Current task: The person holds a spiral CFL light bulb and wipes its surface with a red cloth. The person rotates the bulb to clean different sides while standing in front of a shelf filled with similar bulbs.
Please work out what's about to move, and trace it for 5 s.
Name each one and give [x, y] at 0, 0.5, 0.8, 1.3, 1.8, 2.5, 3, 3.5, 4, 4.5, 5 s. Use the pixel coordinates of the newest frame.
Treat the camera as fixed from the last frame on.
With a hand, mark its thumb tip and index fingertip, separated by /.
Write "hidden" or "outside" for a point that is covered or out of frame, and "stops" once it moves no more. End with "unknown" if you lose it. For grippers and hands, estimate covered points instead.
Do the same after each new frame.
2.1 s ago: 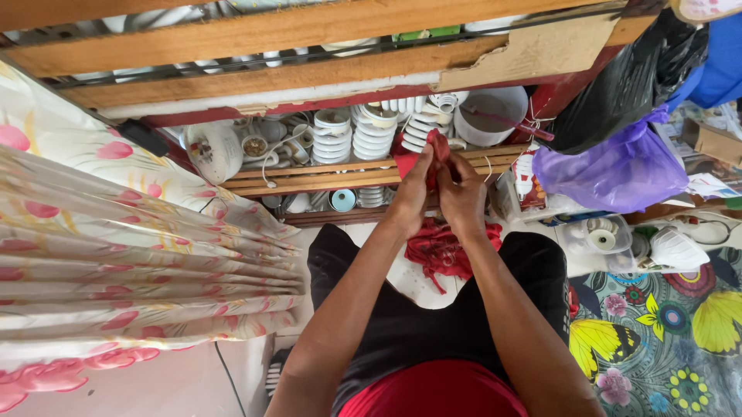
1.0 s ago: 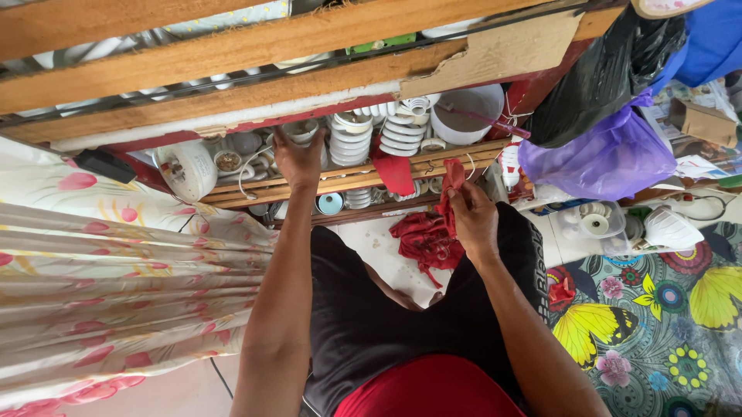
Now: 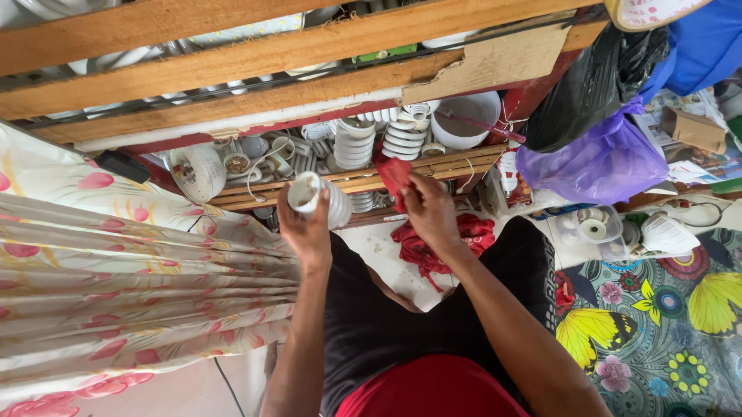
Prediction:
white spiral CFL bulb: [321, 199] [329, 224] [340, 214] [393, 190] [424, 174] [436, 174] [435, 167] [436, 164] [439, 168] [427, 174] [427, 174]
small red cloth: [395, 178] [382, 145] [378, 139] [383, 153] stops
pink toothbrush: [485, 125] [485, 125] [485, 125] [485, 125] [502, 110] [487, 120] [475, 127] [483, 127] [460, 157] [442, 175] [433, 187]
left hand: [327, 190]/[285, 185] [339, 217]/[304, 208] [345, 213]/[311, 204] [393, 179]/[364, 165] [415, 150]/[409, 148] [423, 139]/[423, 152] [417, 133]/[432, 143] [418, 131]/[433, 141] [423, 137]/[423, 150] [408, 144]/[417, 153] [413, 140]/[420, 152]
right hand: [400, 189]/[401, 178] [383, 159]/[390, 137] [377, 161]/[375, 157] [470, 131]/[464, 123] [484, 136]/[483, 132] [483, 139]/[479, 143] [490, 148]/[491, 140] [496, 158]/[490, 135] [477, 192]/[469, 170] [465, 203]/[459, 181] [459, 210]/[448, 190]

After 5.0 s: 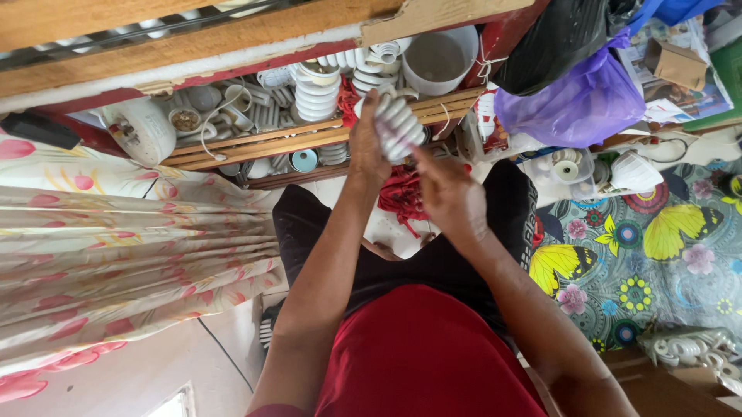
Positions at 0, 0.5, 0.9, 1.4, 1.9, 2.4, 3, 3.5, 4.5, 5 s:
pink toothbrush: [402, 140] [404, 143] [422, 126] [416, 130] [397, 144] [393, 143] [402, 143] [396, 145] [423, 121] [415, 126]

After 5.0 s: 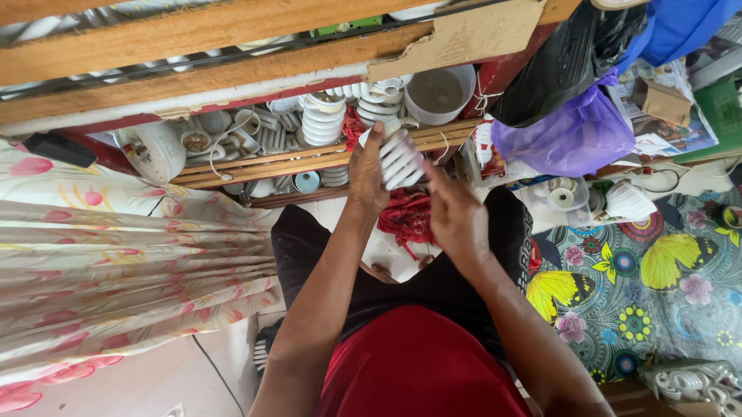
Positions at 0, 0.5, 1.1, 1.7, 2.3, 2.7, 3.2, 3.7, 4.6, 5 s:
pink toothbrush: [417, 154] [398, 165] [419, 154] [422, 153] [401, 171] [397, 170] [401, 171] [421, 161] [410, 166] [399, 170]
left hand: [382, 118]/[384, 127] [380, 112]/[385, 126] [385, 119]/[385, 127] [379, 120]/[382, 132] [377, 121]/[379, 130] [377, 122]/[380, 134] [377, 132]/[379, 144] stops
right hand: [438, 186]/[428, 161] [432, 191]/[416, 174] [440, 183]/[430, 160] [435, 195]/[422, 170] [424, 197]/[413, 179] [434, 194]/[416, 174] [430, 199]/[416, 181] [439, 197]/[427, 175] [426, 199]/[413, 179] [426, 200]/[413, 177]

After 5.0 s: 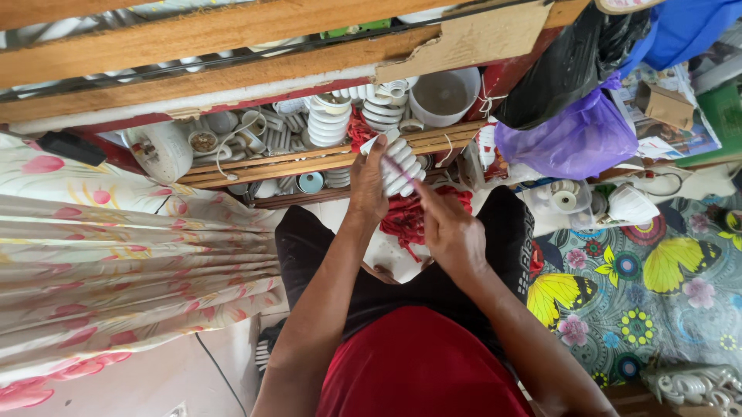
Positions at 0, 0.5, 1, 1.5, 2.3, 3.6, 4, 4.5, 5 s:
pink toothbrush: [402, 173] [420, 160] [427, 159] [412, 177] [417, 173] [404, 180] [406, 174] [412, 170] [428, 159]
left hand: [382, 137]/[380, 143] [390, 136]/[389, 141] [376, 135]/[379, 142] [385, 126]/[386, 141] [376, 134]/[386, 142] [377, 127]/[397, 136] [381, 128]/[401, 139] [391, 129]/[400, 138] [391, 131]/[393, 154]
right hand: [428, 203]/[417, 180] [440, 188]/[428, 165] [446, 194]/[432, 174] [445, 200]/[435, 177] [443, 205]/[429, 191] [434, 206]/[421, 190] [439, 197]/[423, 174] [436, 195]/[420, 176] [442, 195]/[428, 173]

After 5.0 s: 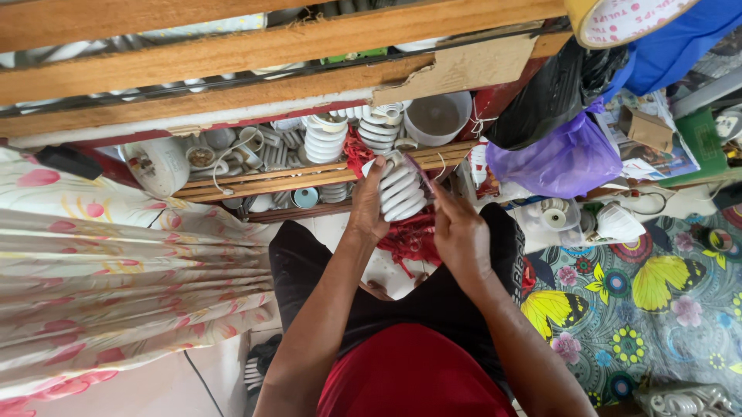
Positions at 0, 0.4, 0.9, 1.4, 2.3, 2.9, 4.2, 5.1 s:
white spiral CFL bulb: [399, 188] [396, 189] [397, 189] [395, 187] [396, 187] [390, 183] [385, 192] [385, 205]
pink toothbrush: [422, 176] [412, 188] [421, 175] [420, 178] [418, 179] [410, 198] [396, 200] [418, 194]
left hand: [386, 150]/[388, 172] [388, 143]/[393, 163] [388, 147]/[387, 167] [381, 148]/[392, 162] [379, 148]/[385, 161] [372, 153]/[381, 162] [367, 155]/[388, 169] [378, 163]/[393, 175]
right hand: [436, 211]/[422, 190] [431, 216]/[418, 195] [442, 214]/[427, 191] [439, 211]/[426, 192] [441, 210]/[429, 188] [430, 224]/[415, 204] [439, 202]/[422, 191] [434, 202]/[430, 197]

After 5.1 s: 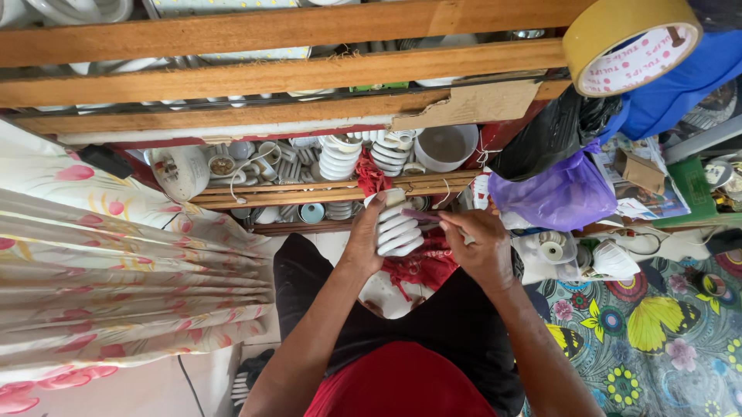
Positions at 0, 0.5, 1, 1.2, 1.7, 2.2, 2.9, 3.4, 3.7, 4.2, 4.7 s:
white spiral CFL bulb: [395, 224] [386, 234] [395, 231] [397, 230] [391, 228] [390, 229] [389, 216] [388, 212] [383, 209] [386, 212] [381, 206]
pink toothbrush: [424, 217] [422, 228] [413, 240] [414, 236] [395, 240] [401, 242] [396, 218] [399, 213] [412, 208] [406, 220] [394, 224]
left hand: [393, 184]/[404, 196] [384, 198]/[394, 208] [386, 188]/[394, 207] [389, 191]/[395, 209] [391, 192]/[392, 200] [387, 193]/[397, 201] [389, 186]/[395, 189] [378, 183]/[386, 189] [373, 176]/[392, 189] stops
right hand: [440, 226]/[436, 220] [433, 240]/[430, 233] [433, 236]/[428, 232] [432, 235]/[429, 229] [422, 238]/[418, 236] [419, 243]/[414, 238] [419, 220]/[413, 216] [418, 215]/[414, 214] [427, 217]/[422, 215] [433, 213]/[425, 214] [424, 222]/[419, 217]

